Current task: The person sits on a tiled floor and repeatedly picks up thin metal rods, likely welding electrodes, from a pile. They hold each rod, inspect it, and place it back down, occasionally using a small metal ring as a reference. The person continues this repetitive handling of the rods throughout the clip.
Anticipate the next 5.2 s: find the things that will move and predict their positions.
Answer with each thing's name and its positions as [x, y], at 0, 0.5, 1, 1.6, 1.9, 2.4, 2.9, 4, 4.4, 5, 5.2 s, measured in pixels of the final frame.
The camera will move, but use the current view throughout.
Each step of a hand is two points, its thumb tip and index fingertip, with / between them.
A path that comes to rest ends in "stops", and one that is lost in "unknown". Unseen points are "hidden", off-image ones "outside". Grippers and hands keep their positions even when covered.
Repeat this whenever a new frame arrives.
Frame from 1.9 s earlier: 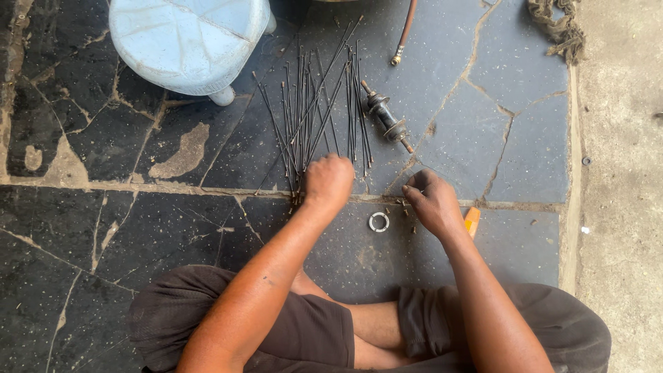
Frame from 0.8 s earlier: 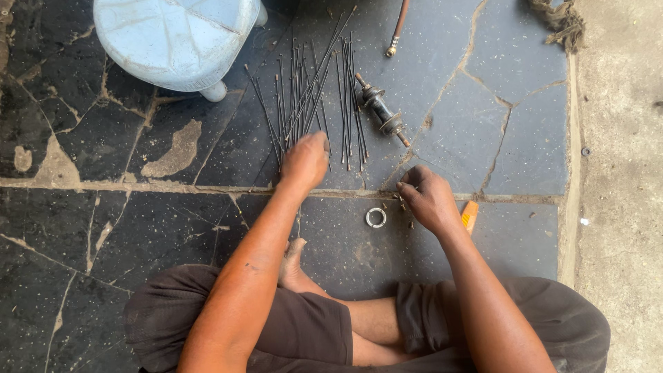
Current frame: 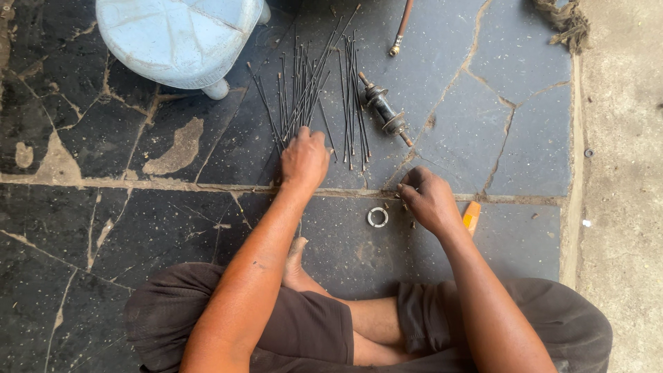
thin metal spoke: [326, 124] [325, 125] [325, 128] [349, 154] [342, 147] [375, 128] [365, 148] [331, 120] [331, 119] [337, 124] [335, 124]
left hand: [328, 151]/[317, 142] [336, 161]/[328, 158] [331, 164]/[329, 161] [343, 150]/[343, 154] [330, 135]/[339, 136] [398, 170]/[400, 174] [368, 134]/[373, 144] [349, 126]/[361, 133] stops
right hand: [401, 186]/[408, 185] [401, 187]/[407, 187] [400, 187]/[407, 186] [402, 176]/[407, 177] [394, 191]/[393, 190] [391, 196]/[386, 191] [406, 180]/[406, 183] [410, 172]/[407, 166] [410, 173]/[407, 166] [418, 165]/[407, 179] [414, 166]/[404, 178]

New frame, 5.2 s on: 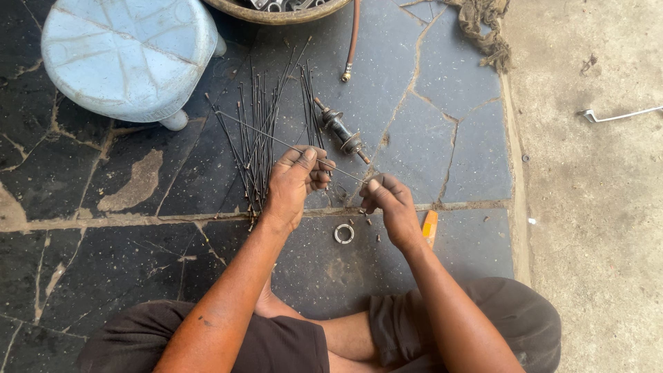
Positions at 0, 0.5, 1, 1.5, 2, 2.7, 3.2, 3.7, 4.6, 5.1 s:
thin metal spoke: [293, 147] [295, 148] [294, 147] [292, 145] [279, 137] [298, 154] [326, 132] stops
left hand: [309, 152]/[322, 156] [311, 152]/[324, 156] [311, 153]/[324, 157] [313, 154]/[326, 158] [297, 143]/[310, 148] [311, 153]/[311, 152] [252, 123]/[253, 116] [276, 171]/[273, 165] [297, 176]/[292, 172] [257, 172]/[249, 166]
right hand: [372, 181]/[365, 193] [373, 181]/[366, 189] [374, 183]/[366, 187] [371, 184]/[365, 191] [362, 192]/[361, 192] [357, 192]/[361, 203] [360, 219]/[357, 212] [351, 220]/[360, 213] [350, 219]/[350, 211] [349, 220]/[350, 211]

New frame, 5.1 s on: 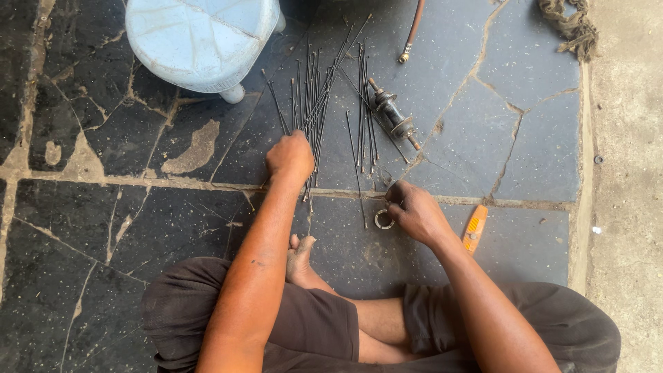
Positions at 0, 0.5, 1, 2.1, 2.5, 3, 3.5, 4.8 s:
thin metal spoke: hidden hidden hidden [368, 117] [413, 152] [421, 158] [420, 142] [344, 121]
left hand: [304, 150]/[297, 144] [301, 147]/[299, 139] [334, 150]/[328, 127] [346, 156]/[348, 148] [355, 171]/[361, 163] [357, 171]/[366, 164] [360, 165]/[365, 160] [375, 152]/[374, 146]
right hand: [392, 206]/[393, 197] [391, 207]/[393, 198] [391, 208]/[393, 200] [429, 170]/[422, 172] [483, 152]/[476, 151] [480, 153]/[473, 153] [482, 154]/[475, 155] [420, 181]/[415, 178]

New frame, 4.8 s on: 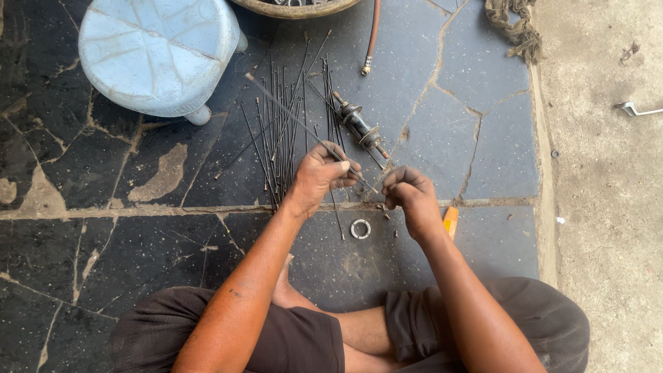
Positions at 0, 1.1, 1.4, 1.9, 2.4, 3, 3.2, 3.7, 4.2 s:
thin metal spoke: [331, 188] [331, 188] [331, 188] [331, 188] [331, 188] [331, 188] [331, 188] [336, 181] [341, 176]
thin metal spoke: [313, 135] [342, 134] [360, 107] [391, 152] [392, 156] [320, 136] [346, 130] stops
thin metal spoke: hidden [361, 147] [370, 172] [391, 160] [390, 169] [400, 169] [398, 168] [393, 164] [392, 163]
left hand: [346, 163]/[344, 157] [329, 151]/[338, 141] [320, 141]/[325, 136] [349, 180]/[356, 186] [345, 172]/[349, 169] [313, 156]/[317, 147] [325, 159]/[322, 137] [343, 186]/[339, 169] [301, 165]/[287, 159]
right hand: [392, 187]/[387, 185] [405, 171]/[404, 177] [408, 174]/[406, 179] [446, 156]/[442, 165] [449, 157]/[445, 167] [440, 153]/[436, 161] [431, 155]/[427, 164] [423, 158]/[419, 166] [418, 161]/[414, 167]

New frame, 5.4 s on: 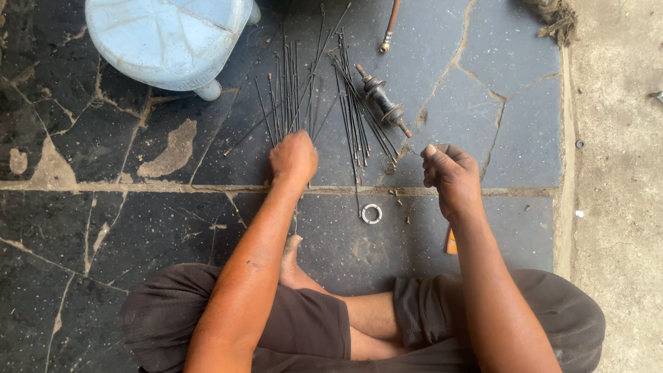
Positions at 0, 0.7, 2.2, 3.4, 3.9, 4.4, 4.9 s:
thin metal spoke: [401, 145] [401, 145] [395, 141] [393, 140] [389, 140] stops
thin metal spoke: hidden [335, 134] [325, 155] [325, 155] [330, 161] [344, 150] [344, 150]
left hand: [309, 149]/[304, 148] [332, 142]/[329, 147] [326, 166]/[318, 166] [320, 158]/[314, 155] [330, 160]/[326, 157] [332, 155]/[314, 155] [352, 158]/[343, 158]
right hand: [430, 148]/[426, 156] [427, 150]/[424, 157] [424, 150]/[420, 157] [421, 152]/[418, 159] [416, 154]/[413, 160] stops

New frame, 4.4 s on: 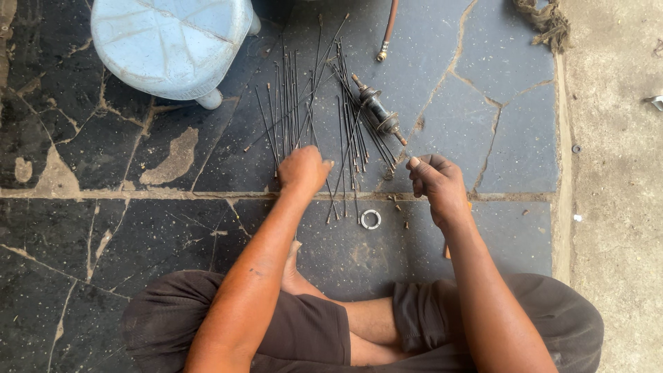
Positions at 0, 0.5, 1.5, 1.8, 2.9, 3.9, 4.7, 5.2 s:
thin metal spoke: hidden hidden [312, 134] [312, 134] [310, 134] [330, 146] [328, 127] [327, 128]
left hand: [331, 162]/[314, 162] [352, 165]/[342, 165] [294, 146]/[286, 141] [301, 144]/[296, 143] [315, 156]/[302, 152] [345, 151]/[345, 147] [357, 152]/[358, 145] [356, 151]/[358, 145]
right hand: [414, 160]/[411, 166] [414, 160]/[411, 167] [412, 161]/[410, 167] [413, 160]/[410, 167] [412, 161]/[408, 169] [381, 184]/[377, 177] [392, 175]/[387, 172] [387, 177]/[388, 176]

